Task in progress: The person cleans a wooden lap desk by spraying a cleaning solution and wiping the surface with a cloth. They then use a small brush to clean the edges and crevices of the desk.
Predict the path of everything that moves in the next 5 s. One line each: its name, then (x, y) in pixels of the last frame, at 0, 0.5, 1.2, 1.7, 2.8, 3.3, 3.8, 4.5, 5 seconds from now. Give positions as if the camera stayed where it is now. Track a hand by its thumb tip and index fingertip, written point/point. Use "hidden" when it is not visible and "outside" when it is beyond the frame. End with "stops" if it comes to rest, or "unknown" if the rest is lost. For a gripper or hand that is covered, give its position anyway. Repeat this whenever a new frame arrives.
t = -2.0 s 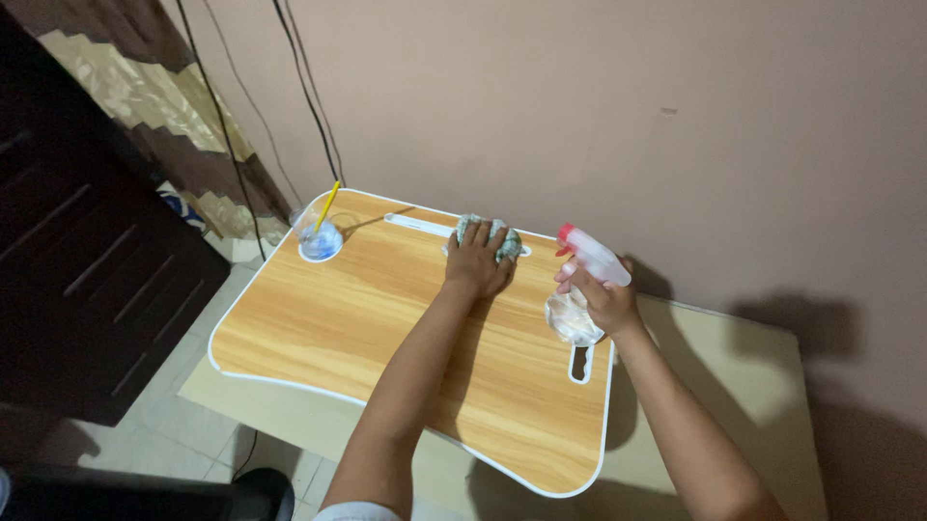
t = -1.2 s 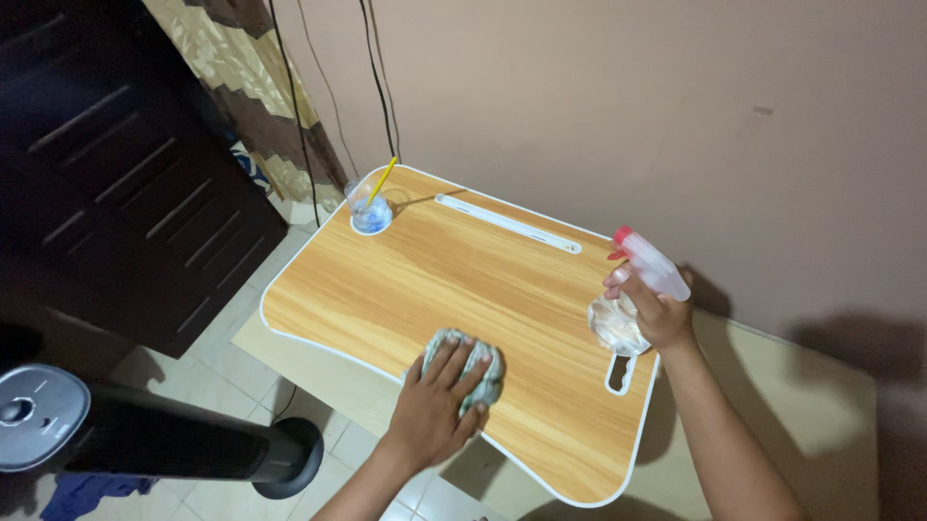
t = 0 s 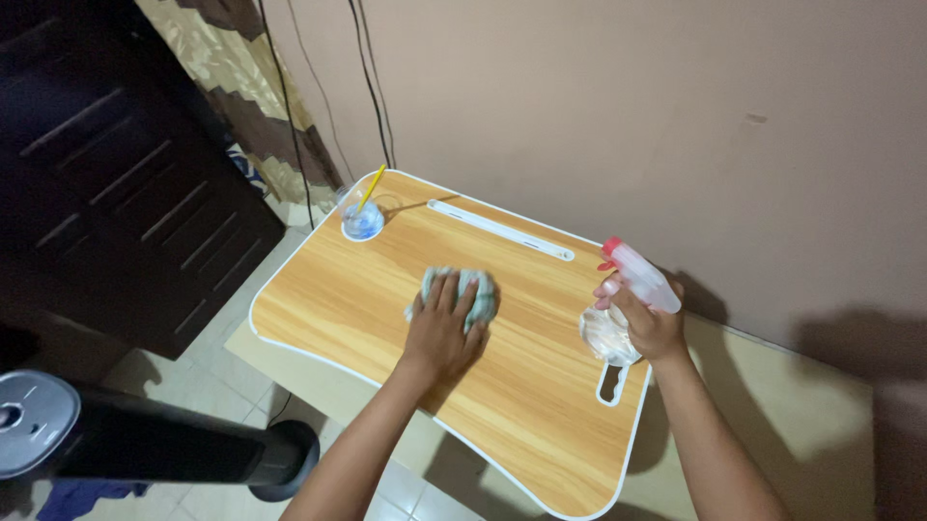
green checked cloth: (455, 295) (425, 339) (499, 224) (466, 349) (508, 253) (456, 376) (358, 346) (397, 332) (462, 361)
left hand: (482, 325)/(470, 281) (453, 364)/(436, 312) (528, 235)/(513, 198) (488, 384)/(491, 329) (535, 276)/(532, 238) (473, 407)/(483, 358) (386, 361)/(376, 320) (421, 354)/(413, 313) (489, 392)/(488, 342)

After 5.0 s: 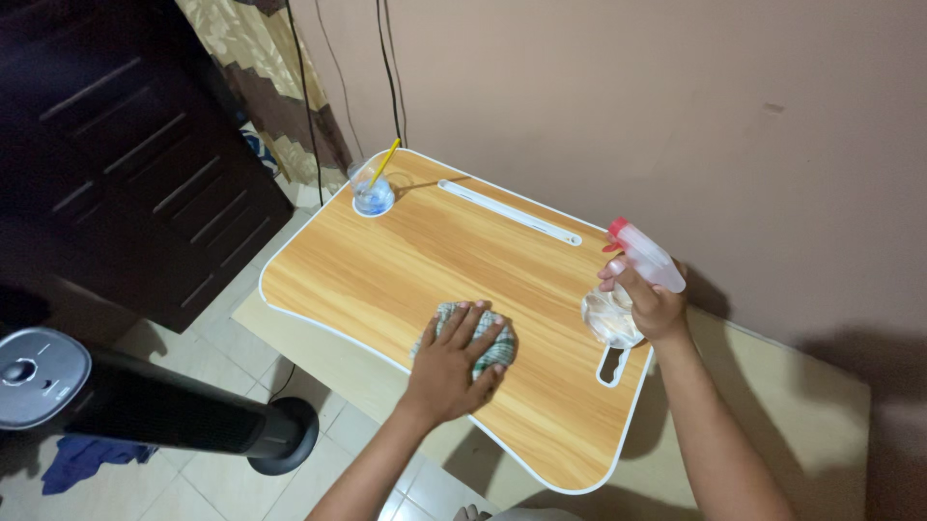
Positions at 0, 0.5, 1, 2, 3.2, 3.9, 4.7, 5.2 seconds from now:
green checked cloth: (472, 337) (433, 286) (433, 277) (471, 231) (531, 228) (415, 423) (428, 349) (443, 339)
clear spray bottle with red nozzle: (626, 287) (625, 288) (626, 288) (627, 287) (621, 281) (623, 292) (567, 418) (574, 418)
left hand: (497, 368)/(498, 319) (468, 303)/(453, 263) (458, 297)/(452, 259) (504, 246)/(493, 212) (558, 250)/(558, 218) (417, 437)/(429, 395) (370, 337)/(427, 298) (398, 325)/(445, 290)
right hand: (618, 266)/(611, 252) (620, 267)/(614, 257) (619, 266)/(612, 258) (620, 267)/(612, 256) (614, 263)/(609, 253) (617, 264)/(611, 254) (524, 403)/(509, 368) (528, 399)/(521, 381)

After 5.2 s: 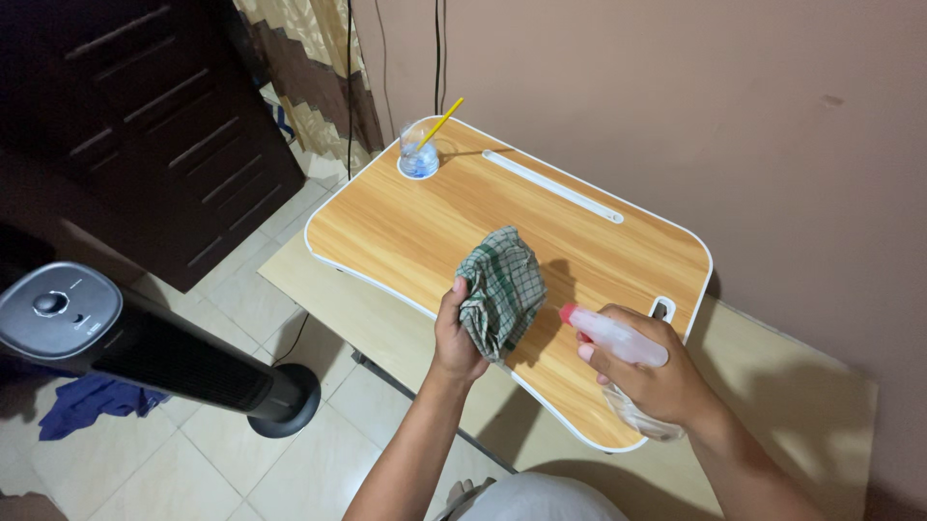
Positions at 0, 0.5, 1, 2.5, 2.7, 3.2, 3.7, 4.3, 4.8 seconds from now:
green checked cloth: (500, 292) (490, 292) (488, 287) (510, 338) (444, 279) (542, 321) (497, 236) (493, 291) (552, 232)
clear spray bottle with red nozzle: (630, 370) (657, 365) (762, 383) (695, 307) (688, 302) stops
left hand: (459, 274)/(502, 246) (449, 270)/(491, 247) (511, 312)/(495, 261) (524, 369)/(531, 325) (466, 304)/(460, 264) (566, 360)/(572, 313) (529, 253)/(516, 216) (508, 320)/(510, 278) (586, 246)/(578, 209)
right hand: (586, 350)/(575, 336) (625, 346)/(614, 308) (763, 351)/(763, 318) (692, 280)/(694, 254) (686, 276)/(680, 273) (683, 277)/(679, 263) (686, 278)/(682, 260) (686, 276)/(681, 260) (686, 274)/(681, 270)

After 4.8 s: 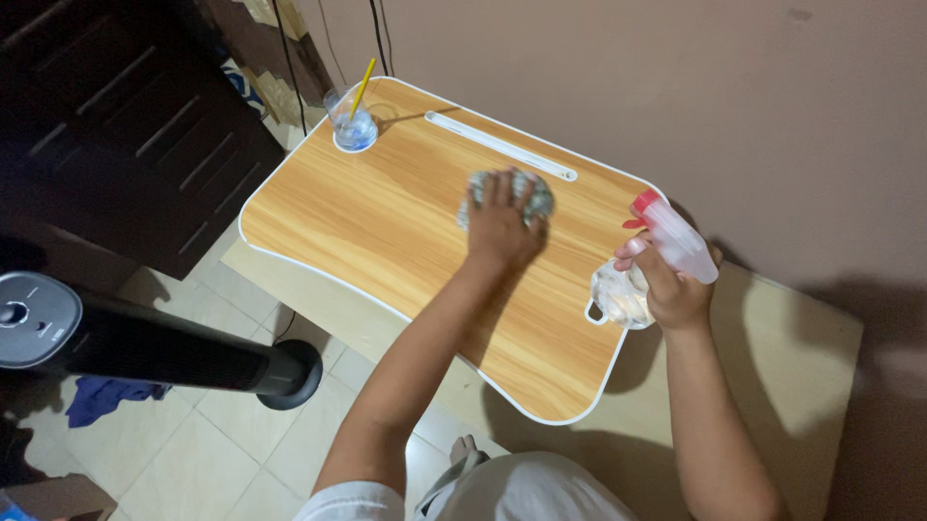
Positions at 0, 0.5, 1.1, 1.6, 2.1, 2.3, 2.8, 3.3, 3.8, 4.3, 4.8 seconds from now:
green checked cloth: (508, 200) (441, 234) (547, 212) (474, 180) (544, 186) (480, 133) (576, 157) (442, 128) (564, 181) (456, 184) (486, 296)
left hand: (544, 213)/(535, 172) (461, 260)/(458, 216) (571, 244)/(572, 202) (504, 196)/(491, 155) (557, 215)/(568, 176) (508, 152)/(497, 112) (609, 175)/(603, 141) (481, 138)/(467, 105) (596, 204)/(592, 165) (489, 200)/(479, 163) (509, 335)/(519, 291)
right hand: (636, 241)/(633, 236) (638, 241)/(633, 233) (640, 246)/(638, 239) (636, 248)/(632, 241) (634, 248)/(635, 237) (632, 247)/(628, 241) (635, 247)/(634, 230) (636, 246)/(630, 239) (638, 241)/(634, 231) (643, 239)/(640, 215) (643, 235)/(641, 213)

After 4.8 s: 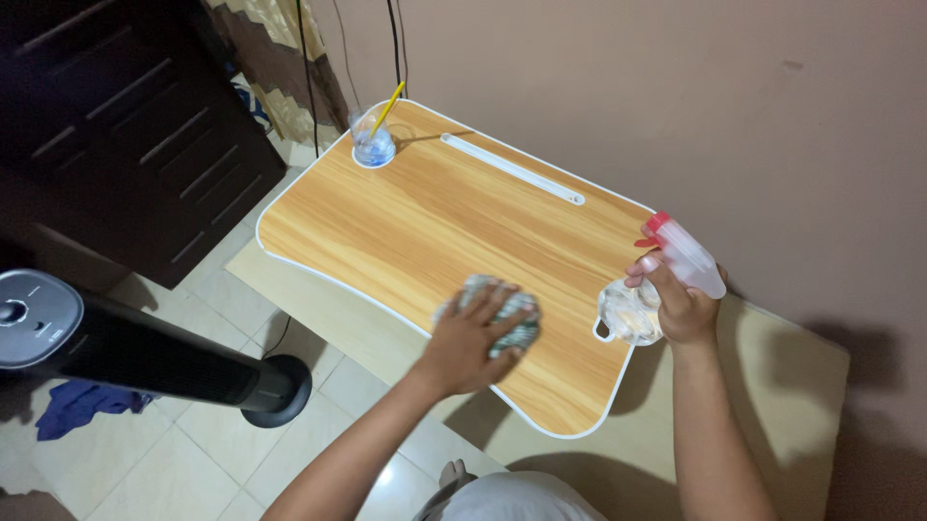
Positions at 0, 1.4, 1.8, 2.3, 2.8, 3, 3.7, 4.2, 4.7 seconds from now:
green checked cloth: (494, 314) (489, 300) (434, 300) (477, 319) (413, 255) (429, 245) (452, 210) (537, 207) (556, 175)
left hand: (516, 352)/(526, 310) (521, 333)/(525, 293) (458, 329)/(459, 291) (509, 352)/(506, 305) (440, 274)/(430, 236) (464, 262)/(448, 219) (481, 220)/(470, 184) (559, 233)/(563, 195) (588, 195)/(582, 161)
right hand: (648, 258)/(646, 238) (642, 260)/(642, 237) (645, 263)/(644, 242) (647, 265)/(648, 244) (647, 267)/(643, 250) (646, 267)/(644, 243) (644, 266)/(641, 252) (643, 272)/(639, 262) (641, 268)/(641, 264)

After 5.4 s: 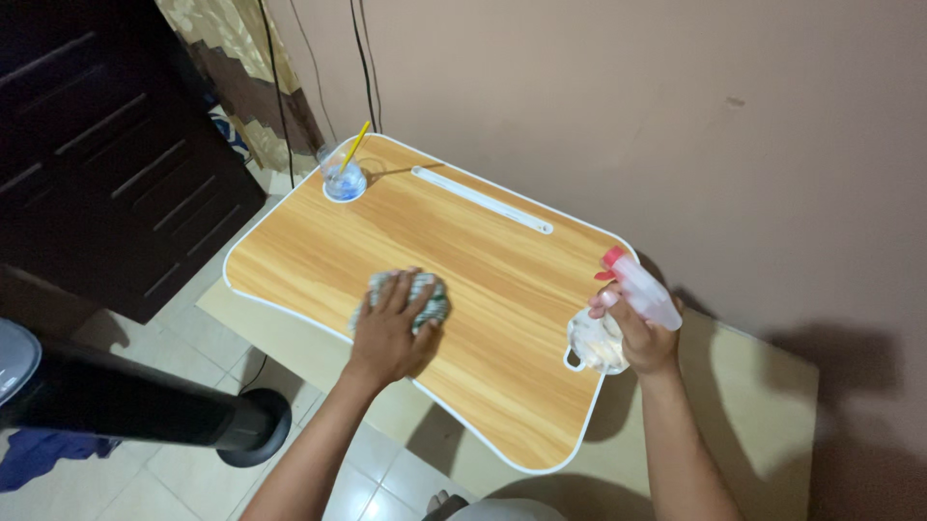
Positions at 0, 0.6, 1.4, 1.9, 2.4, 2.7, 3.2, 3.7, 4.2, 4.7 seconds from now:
green checked cloth: (404, 301) (436, 357) (469, 314) (415, 344) (397, 329) (396, 333) (390, 334) (384, 338) stops
clear spray bottle with red nozzle: (614, 316) (617, 317) (611, 318) (614, 316) (634, 254) (584, 209) (512, 176) (495, 171) (468, 171) (435, 176)
left hand: (434, 324)/(430, 280) (460, 388)/(458, 345) (496, 347)/(501, 302) (437, 376)/(441, 328) (423, 352)/(419, 308) (424, 353)/(421, 308) (423, 359)/(415, 311) (418, 362)/(409, 310) stops
right hand: (609, 296)/(607, 282) (614, 296)/(610, 279) (610, 294)/(612, 268) (609, 293)/(612, 265) (639, 218)/(637, 199) (582, 163)/(581, 152) (502, 134)/(502, 129) (483, 155)/(491, 125) (457, 150)/(464, 137) (443, 170)/(465, 144)

